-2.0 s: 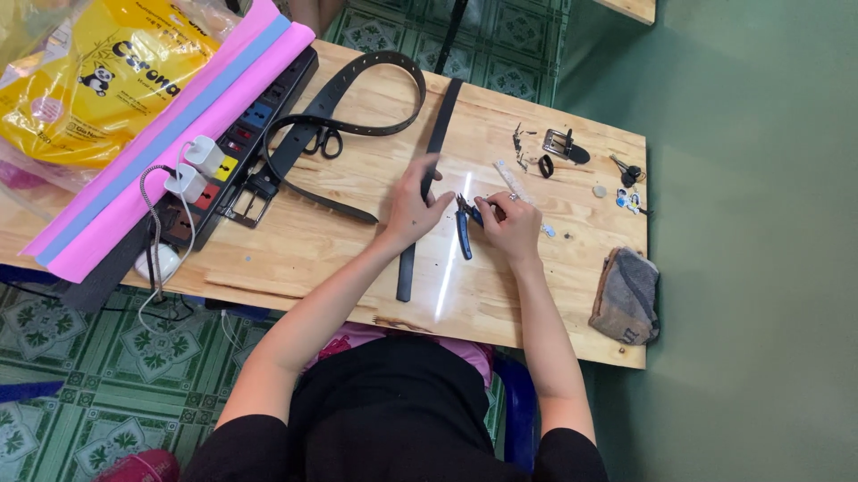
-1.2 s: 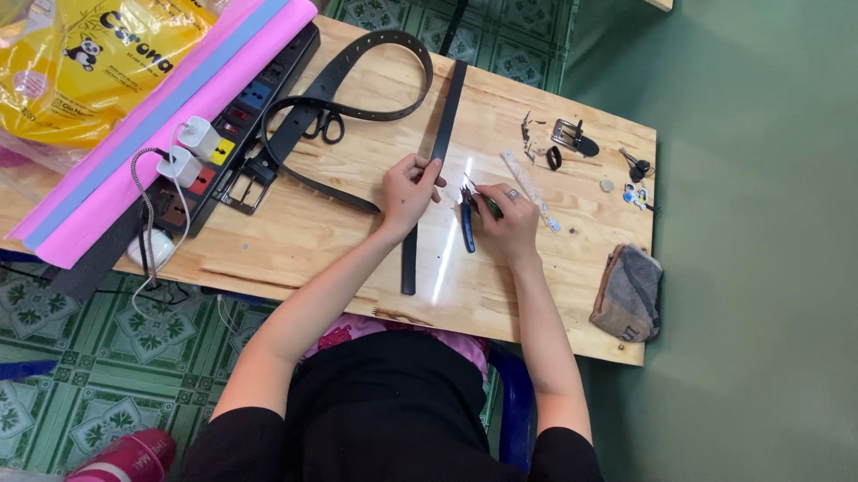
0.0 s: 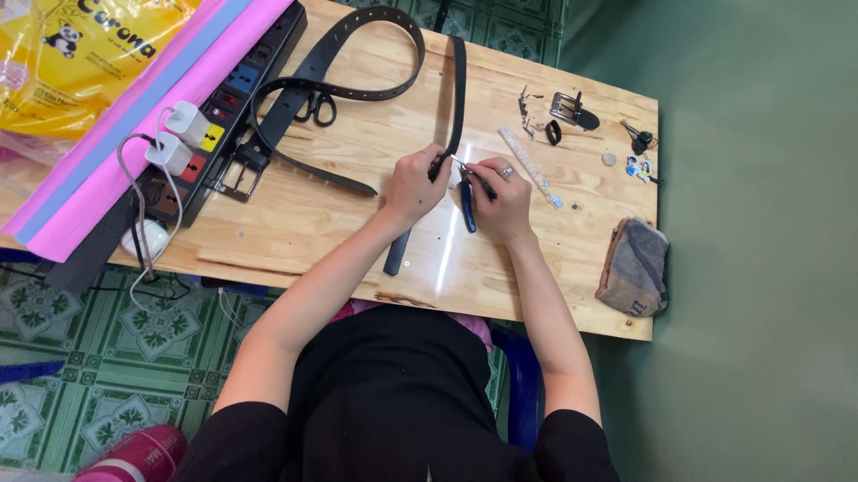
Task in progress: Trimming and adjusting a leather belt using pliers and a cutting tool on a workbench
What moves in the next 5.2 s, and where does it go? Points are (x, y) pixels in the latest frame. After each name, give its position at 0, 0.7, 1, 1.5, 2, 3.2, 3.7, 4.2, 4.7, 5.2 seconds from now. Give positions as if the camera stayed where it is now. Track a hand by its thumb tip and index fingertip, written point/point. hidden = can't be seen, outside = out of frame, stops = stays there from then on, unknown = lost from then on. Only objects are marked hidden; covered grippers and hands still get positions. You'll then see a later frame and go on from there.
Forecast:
right hand: (468, 171)/(466, 167) (473, 174)/(467, 174) (466, 173)/(459, 170) (476, 172)/(478, 165) (470, 177)/(480, 183) (477, 179)/(462, 172) (467, 177)/(468, 167) (463, 173)/(470, 168) (460, 175)/(470, 166) (468, 172)/(477, 173)

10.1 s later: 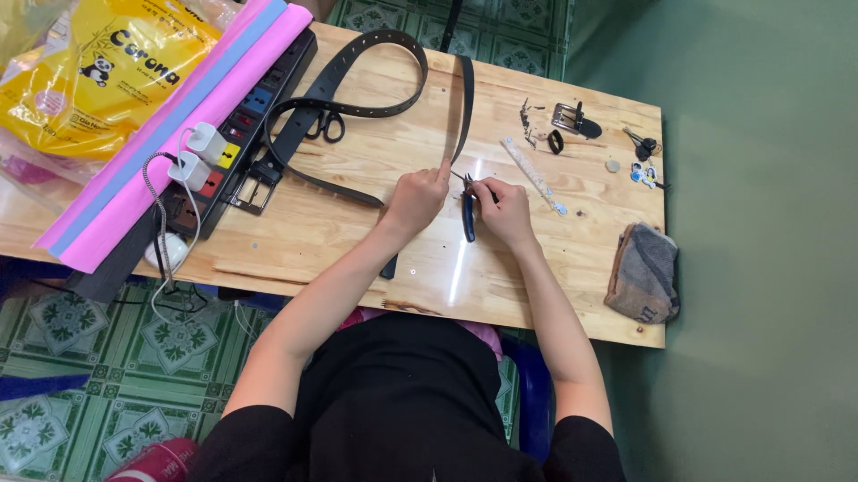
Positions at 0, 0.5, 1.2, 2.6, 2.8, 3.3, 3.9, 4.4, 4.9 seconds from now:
left hand: (438, 180)/(446, 164) (445, 168)/(450, 164) (429, 166)/(441, 172) (448, 161)/(448, 159) stops
right hand: (474, 184)/(469, 190) (482, 177)/(484, 174) (474, 180)/(475, 175) (472, 186)/(471, 183) (473, 184)/(470, 183) (469, 184)/(472, 177) (474, 185)/(469, 178) (474, 183)/(472, 178) (472, 181)/(477, 172)

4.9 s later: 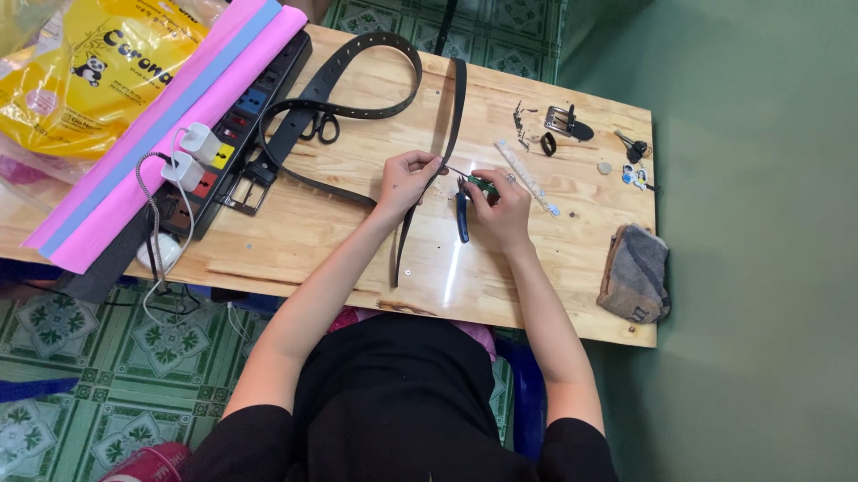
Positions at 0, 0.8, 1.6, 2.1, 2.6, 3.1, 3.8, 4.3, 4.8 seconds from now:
right hand: (467, 181)/(472, 173) (469, 184)/(467, 179) (472, 183)/(465, 183) (475, 181)/(467, 183) (467, 186)/(471, 174) (470, 183)/(467, 185) (466, 184)/(470, 183) (470, 183)/(478, 186) (473, 179)/(479, 190)

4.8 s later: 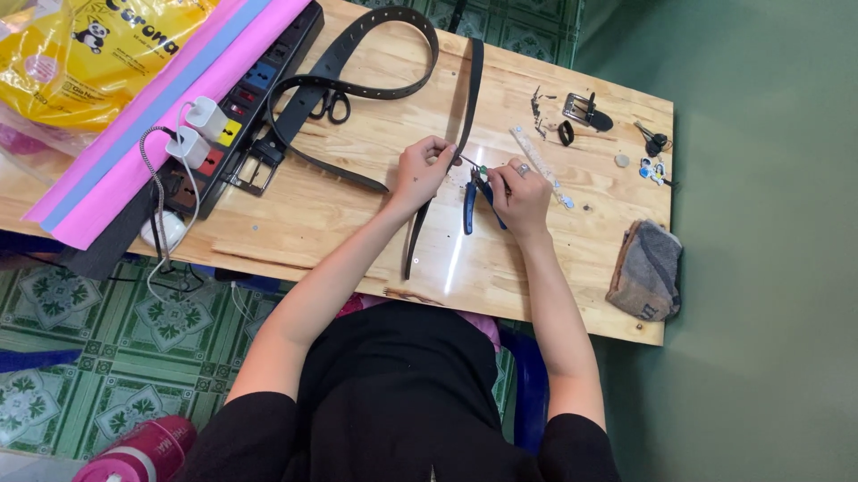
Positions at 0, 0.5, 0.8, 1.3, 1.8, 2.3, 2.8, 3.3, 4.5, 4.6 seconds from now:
plain black leather strap: (453, 159) (455, 159) (456, 158) (457, 158) (458, 161) (457, 160) (459, 164) (419, 143) (449, 158) (449, 158)
left hand: (452, 148)/(455, 150) (466, 151)/(455, 147) (463, 158)/(458, 150) (462, 155)/(463, 148) (462, 161)/(464, 154) (462, 158)/(464, 152) (465, 162)/(467, 157) (435, 131)/(435, 133) (457, 154)/(457, 151) (459, 159)/(458, 151)
right hand: (488, 167)/(493, 179) (480, 175)/(493, 170) (482, 172)/(495, 178) (493, 165)/(494, 195) (473, 174)/(477, 169) (480, 168)/(470, 172) (472, 173)/(471, 166) (491, 173)/(480, 156) (485, 172)/(480, 164) (484, 172)/(479, 163)

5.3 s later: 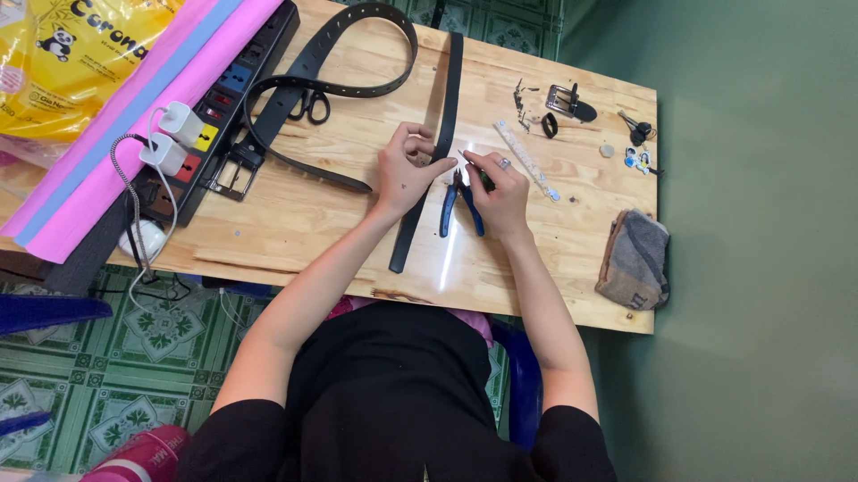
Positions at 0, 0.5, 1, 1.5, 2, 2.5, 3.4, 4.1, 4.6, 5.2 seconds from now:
plain black leather strap: (440, 154) (455, 155) (464, 164) (469, 166) (470, 165) (471, 165) (474, 166) (458, 171) stops
left hand: (454, 161)/(433, 138) (463, 161)/(461, 147) (466, 167)/(465, 163) (471, 181)/(467, 167) (470, 184)/(466, 174) (470, 185)/(467, 175) (472, 188)/(471, 154) (462, 175)/(469, 158) (464, 174)/(468, 152) (462, 171)/(469, 161)
right hand: (469, 163)/(464, 154) (473, 157)/(473, 155) (463, 163)/(466, 160) (473, 161)/(471, 159) (471, 163)/(471, 160) (472, 167)/(474, 165) (478, 166)/(481, 166) (454, 174)/(456, 171) stops

